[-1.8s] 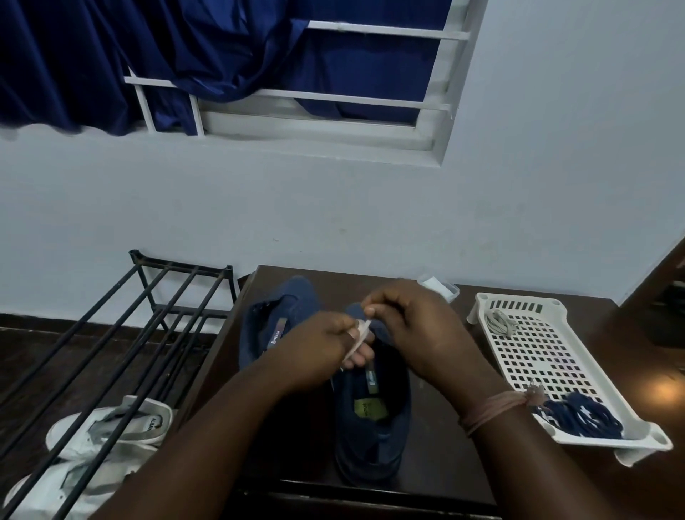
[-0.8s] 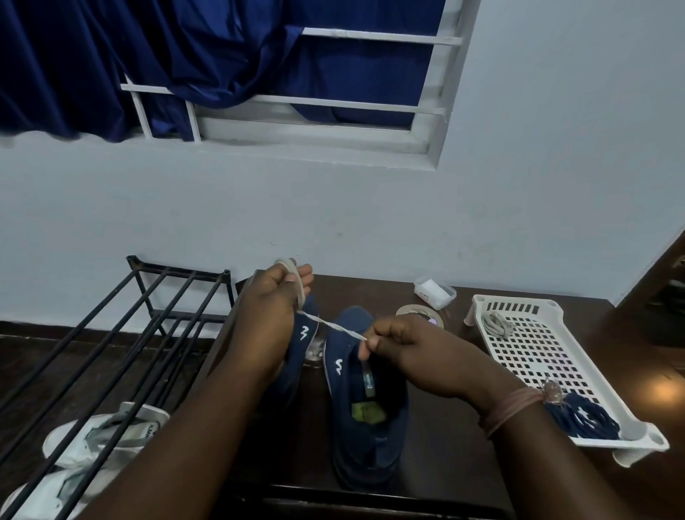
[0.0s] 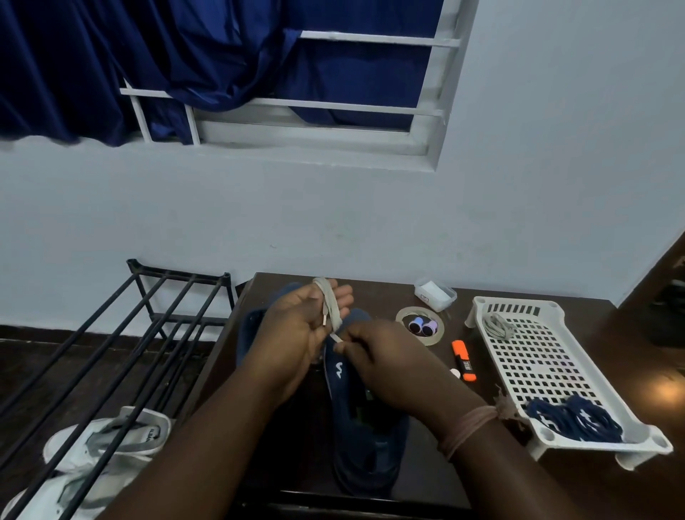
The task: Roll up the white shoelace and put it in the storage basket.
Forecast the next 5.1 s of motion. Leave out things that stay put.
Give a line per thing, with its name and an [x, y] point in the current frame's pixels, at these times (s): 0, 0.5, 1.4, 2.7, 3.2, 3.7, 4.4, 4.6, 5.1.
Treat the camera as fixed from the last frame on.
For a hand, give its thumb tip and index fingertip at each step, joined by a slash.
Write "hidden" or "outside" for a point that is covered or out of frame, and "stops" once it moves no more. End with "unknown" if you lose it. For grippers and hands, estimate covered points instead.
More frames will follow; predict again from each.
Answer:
white shoelace: [330, 302] [333, 306] [348, 312] [433, 303] [522, 310] [528, 322] [536, 326] stops
blue shoelace: [551, 417] [551, 417] [551, 417] [551, 417] [551, 417] [551, 417] [551, 417] [554, 417] [568, 378]
left hand: [321, 295]/[340, 283] [332, 312]/[339, 289] [334, 288]/[372, 304] [439, 332]/[456, 313] [493, 319]/[504, 318] [521, 331]/[532, 340] [518, 367]/[521, 373] [513, 383]/[510, 385] [549, 355]/[536, 383]
right hand: [342, 342]/[354, 361] [351, 321]/[361, 313] [350, 327]/[350, 309] [436, 319]/[447, 305] [539, 324]/[552, 313] [541, 319]/[547, 315] [557, 378]/[551, 382] [547, 405]/[548, 400] [566, 360]/[570, 362]

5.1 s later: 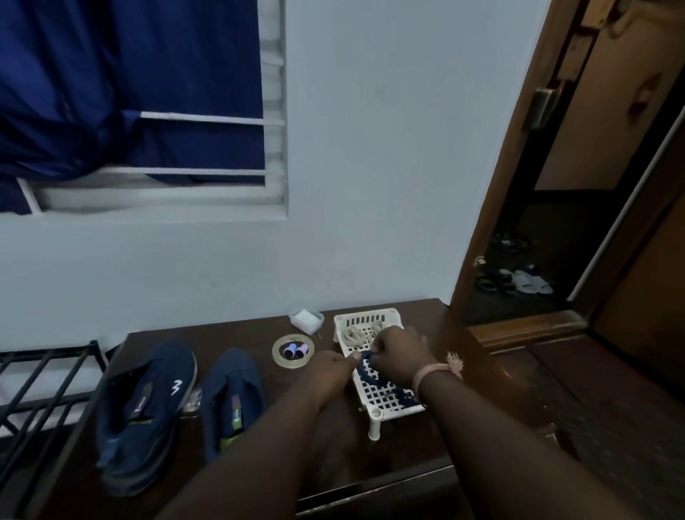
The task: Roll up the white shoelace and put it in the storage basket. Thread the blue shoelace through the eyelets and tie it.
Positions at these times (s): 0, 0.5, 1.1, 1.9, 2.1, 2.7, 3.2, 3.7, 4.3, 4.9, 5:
blue shoelace: [369, 368] [278, 363] [197, 380] [197, 343] [210, 355] [226, 383] [211, 361] [224, 375] [233, 389] [229, 395] [228, 395]
navy blue sneaker: [233, 407] [233, 407] [233, 407] [233, 407] [233, 407] [233, 407] [233, 407] [233, 407] [246, 446] stops
left hand: [359, 354]/[353, 377] [267, 352]/[272, 353] [91, 376]/[89, 379] [92, 339]/[109, 346] [146, 348]/[153, 352] [209, 390]/[195, 394] [214, 359]/[217, 365] [222, 377]/[222, 355] [216, 389]/[214, 400] [207, 401]/[211, 408] [207, 402]/[208, 413]
right hand: [375, 355]/[379, 355] [287, 360]/[293, 356] [264, 369]/[261, 367] [308, 338]/[303, 353] [277, 345]/[283, 336] [269, 379]/[266, 374] [221, 352]/[217, 354] [239, 367]/[228, 367] [258, 398]/[246, 385] [263, 395]/[245, 391] [263, 396]/[245, 391]

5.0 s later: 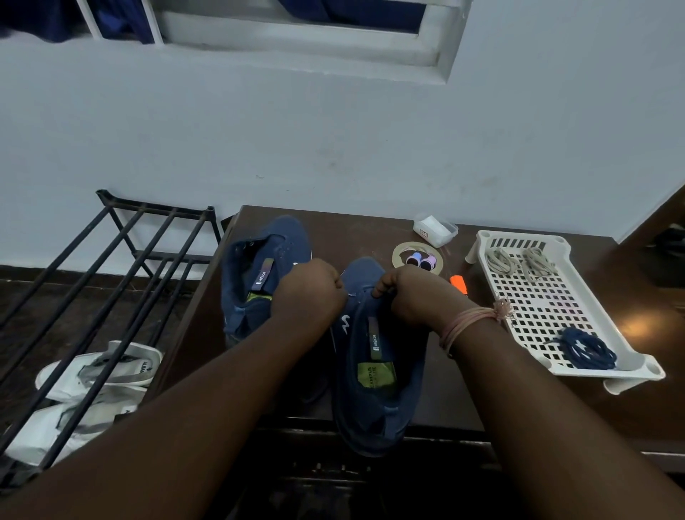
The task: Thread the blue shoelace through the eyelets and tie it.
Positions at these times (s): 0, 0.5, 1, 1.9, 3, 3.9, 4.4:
blue shoelace: [359, 293] [362, 291] [376, 289] [364, 295] [425, 296] [441, 257] [330, 230]
left hand: [331, 294]/[333, 306] [344, 288]/[340, 301] [374, 299]/[348, 286] [348, 302]/[346, 295] [348, 298]/[345, 299] [358, 253]/[326, 277] [268, 96]/[293, 110]
right hand: [398, 303]/[374, 293] [395, 304]/[373, 291] [395, 299]/[378, 291] [369, 307]/[375, 296] [430, 196]/[438, 210] [462, 196]/[457, 219] [439, 163]/[428, 170]

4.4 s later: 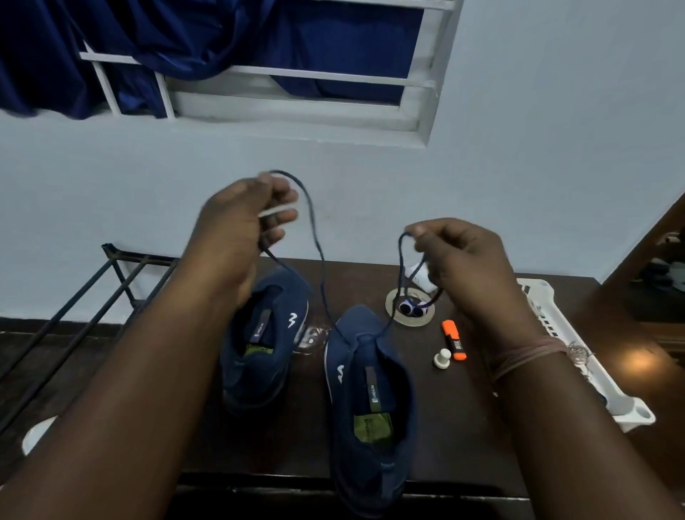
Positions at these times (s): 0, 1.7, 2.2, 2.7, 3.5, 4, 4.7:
blue shoelace: [324, 289] [388, 341] [390, 335] [364, 338] [414, 323] [353, 332] [359, 227]
navy blue sneaker: [370, 409] [387, 413] [381, 410] [379, 408] [379, 412] [422, 457] [422, 457]
left hand: [269, 177]/[291, 188] [370, 335]/[368, 338] [369, 326]/[360, 317] [336, 338]/[338, 327] [332, 337]/[327, 341] [314, 260]/[323, 267] outside
right hand: [420, 227]/[411, 233] [395, 342]/[391, 336] [403, 325]/[400, 329] [394, 340]/[398, 345] [457, 295]/[454, 309] [453, 274]/[462, 298] outside

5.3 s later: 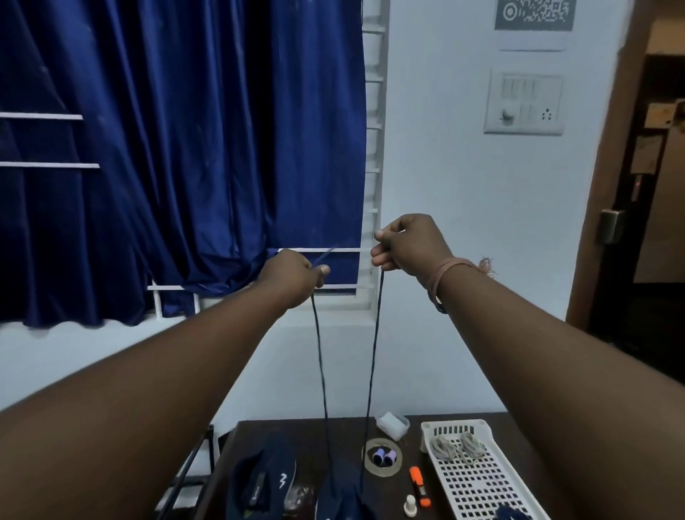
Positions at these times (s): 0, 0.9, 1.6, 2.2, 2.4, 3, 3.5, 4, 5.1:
blue shoelace: [323, 386] [333, 356] [337, 371] [344, 471] [342, 482] [349, 485] [338, 491] [339, 492] [329, 500]
navy blue sneaker: [342, 504] [342, 504] [342, 504] [342, 504] [342, 504] [337, 517] outside outside outside
left hand: [326, 266]/[320, 286] [339, 224]/[343, 245] [344, 235]/[344, 247] [297, 472]/[297, 485] [319, 497]/[325, 502] [329, 502]/[322, 512] [325, 503]/[332, 507] [330, 514]/[336, 513] [320, 503]/[309, 516]
right hand: [389, 237]/[385, 240] [376, 225]/[371, 230] [363, 235]/[360, 238] [363, 456]/[353, 456] [360, 490]/[355, 500] [356, 500]/[354, 510] [353, 497]/[352, 509] [349, 491]/[347, 507] [349, 507]/[361, 503]

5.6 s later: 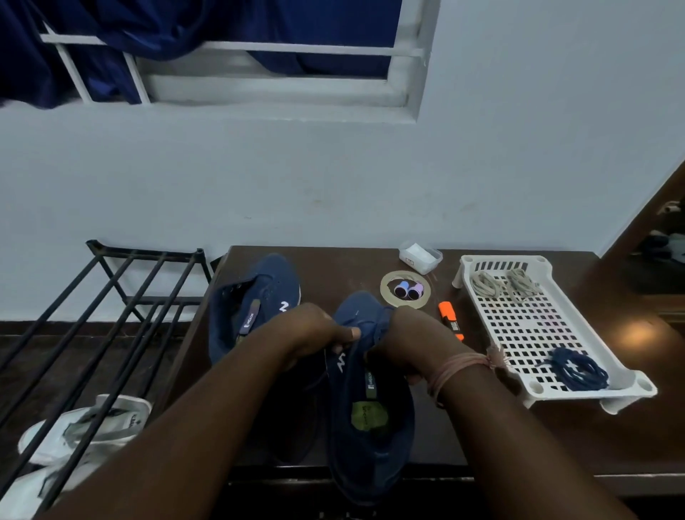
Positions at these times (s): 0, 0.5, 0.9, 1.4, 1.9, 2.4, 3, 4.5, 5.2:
blue shoelace: [356, 324] [358, 321] [331, 318] [359, 327] [380, 324] [389, 337] [390, 335] [375, 335] [360, 334]
left hand: [361, 331]/[340, 352] [336, 317]/[339, 329] [272, 228]/[266, 235] [337, 317]/[333, 312] [369, 315]/[371, 323] [379, 326]/[369, 338] [376, 336]/[371, 354] [371, 339]/[365, 350] [333, 374]/[330, 338]
right hand: [372, 347]/[385, 341] [383, 344]/[387, 342] [390, 341]/[396, 340] [376, 340]/[387, 336] [398, 328]/[403, 330] [404, 333]/[405, 332] [404, 334]/[404, 333] [389, 326]/[390, 323] [397, 332]/[404, 339]

